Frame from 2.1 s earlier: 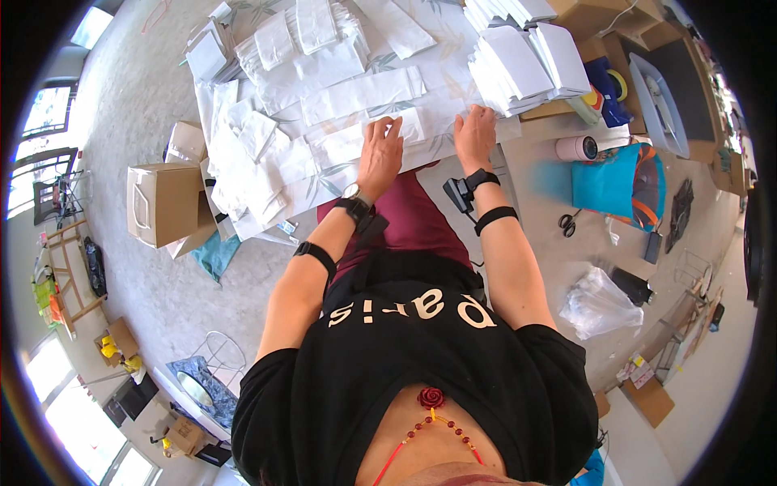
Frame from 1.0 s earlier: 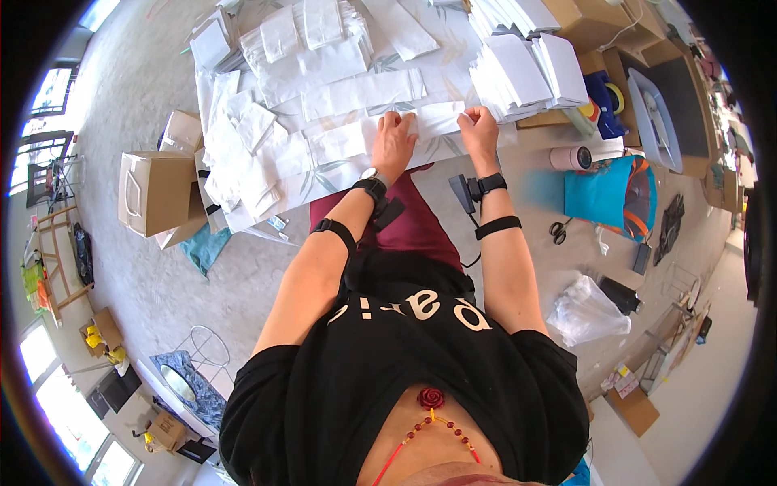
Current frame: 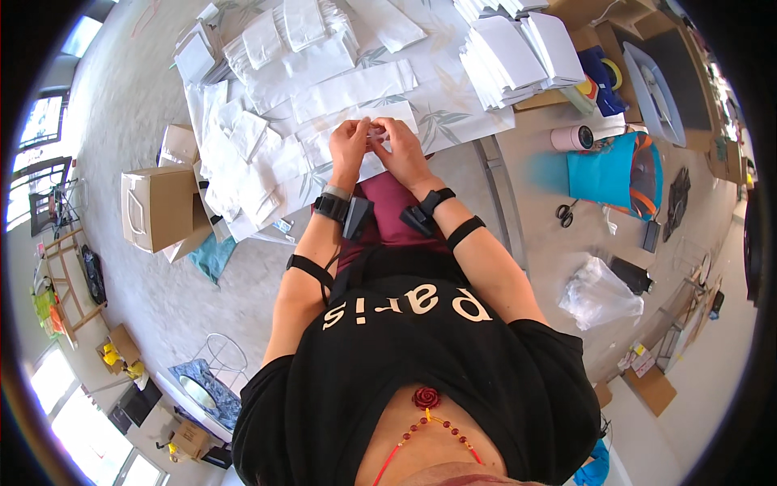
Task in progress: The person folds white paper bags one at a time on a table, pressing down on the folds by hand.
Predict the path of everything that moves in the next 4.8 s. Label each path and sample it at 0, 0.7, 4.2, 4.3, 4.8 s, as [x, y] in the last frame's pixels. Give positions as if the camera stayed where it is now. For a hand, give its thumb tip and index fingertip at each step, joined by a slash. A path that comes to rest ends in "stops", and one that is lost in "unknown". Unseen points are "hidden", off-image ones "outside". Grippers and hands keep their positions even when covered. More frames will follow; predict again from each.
left hand: [366, 118]/[369, 124] [362, 125]/[357, 127] [310, 258]/[313, 257] [319, 278]/[324, 279] [340, 322]/[342, 324]
right hand: [375, 138]/[378, 123] [411, 113]/[408, 105] [626, 449]/[654, 465] [558, 251]/[576, 221] [395, 251]/[396, 252]

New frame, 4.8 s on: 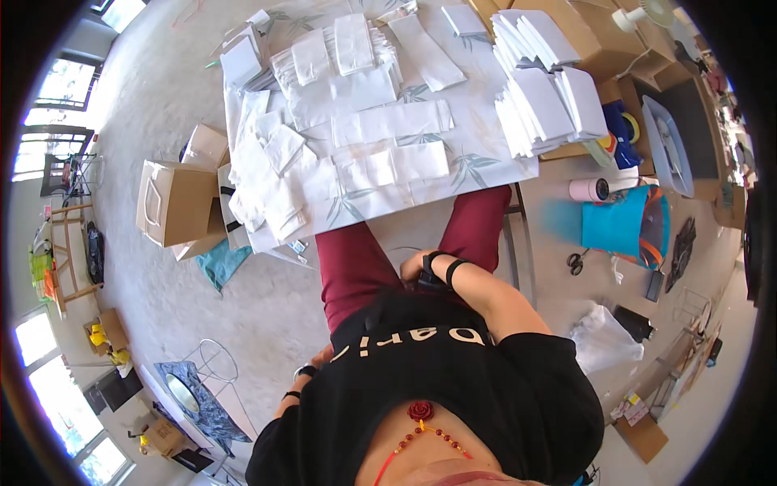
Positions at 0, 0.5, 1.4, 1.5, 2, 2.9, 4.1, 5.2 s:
white paper bag: [420, 162] [420, 162] [420, 162] [420, 162] [420, 162] [377, 167] [375, 145] [434, 154]
stool with checkered seat: hidden [407, 314] [416, 281] [416, 279] [417, 252] stops
left hand: [343, 349]/[344, 351] [341, 361]/[342, 365] [355, 322]/[354, 323] [355, 321]/[354, 322] [320, 261]/[320, 263] [263, 206]/[248, 211] [393, 174]/[346, 148] [374, 182]/[369, 169]
right hand: [409, 286]/[409, 288] [407, 317]/[404, 313] [426, 278]/[419, 270] [425, 275]/[418, 267] [418, 240]/[414, 225] [413, 166]/[409, 152] [399, 128]/[399, 125] [492, 134]/[494, 131]

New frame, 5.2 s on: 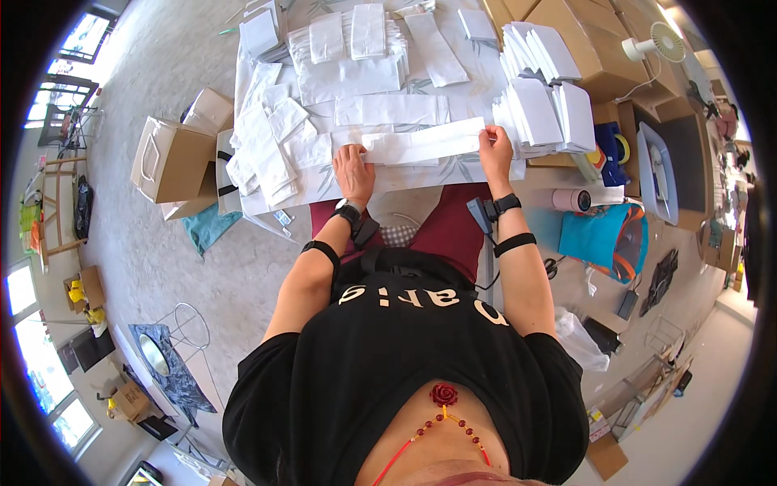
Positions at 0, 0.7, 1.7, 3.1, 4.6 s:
white paper bag: [425, 142] [425, 146] [433, 146] [440, 146] [455, 144]
white paper bag: [347, 140] [347, 140] [361, 145] [373, 147] [402, 146]
left hand: [364, 162]/[362, 150] [366, 160]/[363, 150] [366, 160]/[364, 149] [382, 145]/[379, 143] [402, 165]/[389, 137]
right hand: [482, 131]/[485, 129] [484, 140]/[487, 137] [394, 154]/[392, 142] [387, 160]/[387, 137] [428, 143]/[432, 128]

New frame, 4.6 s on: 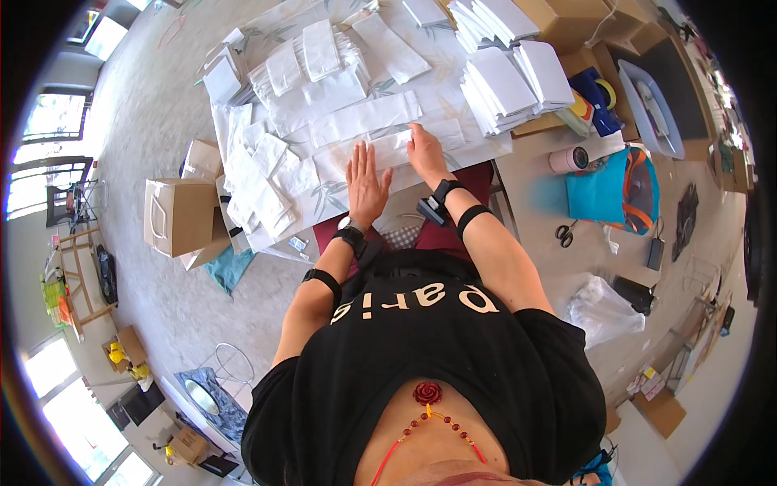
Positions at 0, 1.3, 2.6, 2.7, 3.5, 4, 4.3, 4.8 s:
white paper bag: [365, 118] [365, 118] [362, 120] [362, 121] [371, 104] [361, 110] [350, 117] [329, 123]
left hand: [389, 169]/[370, 145] [385, 171]/[376, 142] [394, 120]/[390, 119] [393, 120]/[389, 120] [380, 112]/[378, 112] [355, 122]/[355, 119] [347, 125]/[347, 124] [330, 132]/[325, 129]
right hand: [411, 141]/[411, 125] [367, 176]/[379, 139] [439, 147]/[443, 133] [438, 147]/[443, 133] [438, 145]/[444, 130] [367, 124]/[368, 116] [352, 127]/[354, 121] [336, 130]/[337, 125]

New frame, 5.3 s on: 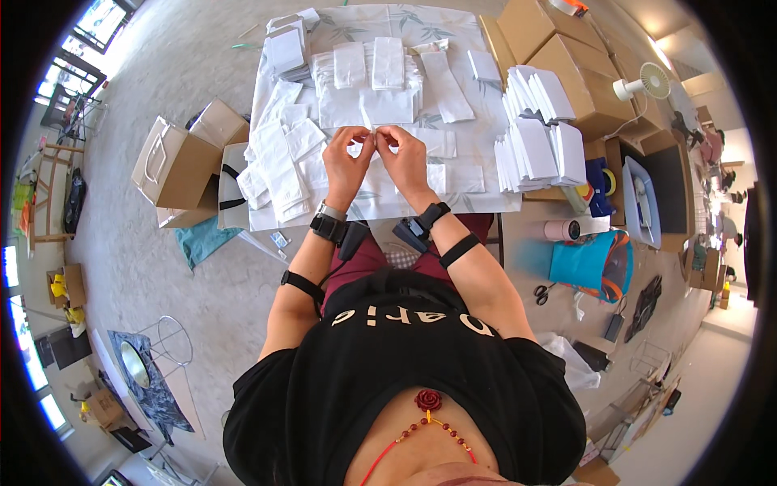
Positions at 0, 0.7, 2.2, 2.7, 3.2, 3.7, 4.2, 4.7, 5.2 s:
white paper bag: [369, 125] [394, 149] [401, 179] [406, 180] [420, 172] [423, 169] [423, 170] [436, 168] [436, 164]
left hand: [370, 137]/[367, 133] [390, 161]/[388, 158] [338, 187]/[334, 186] [356, 200]/[339, 193] [355, 192]/[347, 183] [355, 175]/[345, 166] [353, 177]/[343, 167] [361, 176]/[356, 164] [428, 185]/[435, 171]
right hand: [378, 136]/[379, 132] [396, 161]/[396, 155] [427, 181]/[423, 180] [429, 180]/[433, 179] [435, 184]/[436, 185] [438, 185]/[441, 187] [437, 186]/[442, 189] [438, 185]/[444, 188] [473, 184]/[486, 181]

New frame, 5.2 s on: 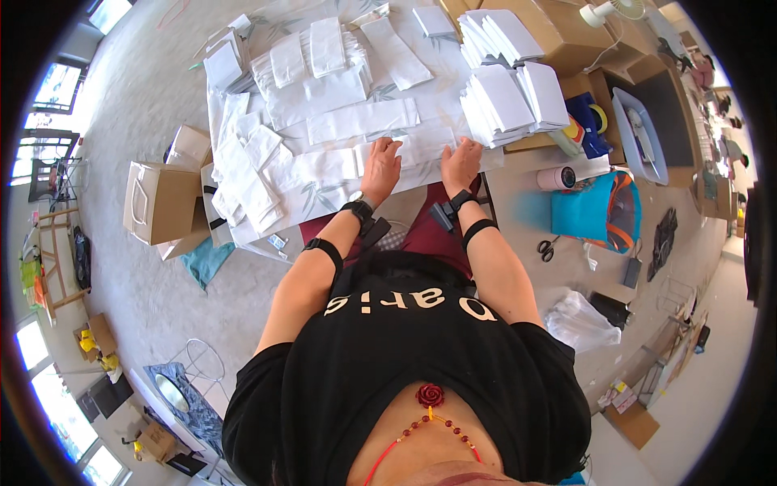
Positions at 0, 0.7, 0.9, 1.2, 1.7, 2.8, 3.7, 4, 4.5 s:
white paper bag: [426, 146] [426, 143] [419, 141] [404, 144] [391, 151] [393, 154] [393, 153] [391, 155] [383, 156]
left hand: [398, 159]/[401, 144] [408, 163]/[407, 142] [408, 163]/[407, 141] [401, 150]/[397, 142] [373, 149]/[372, 157] [370, 152]/[363, 157] [368, 153]/[360, 158] [367, 154]/[359, 158] [293, 169]/[276, 166]
right hand: [448, 147]/[461, 141] [446, 142]/[452, 141] [431, 143]/[439, 135] [411, 147]/[415, 140] [405, 159]/[408, 151] [408, 150]/[406, 141] [407, 155]/[405, 140] [407, 160]/[403, 142] [408, 165]/[403, 140]

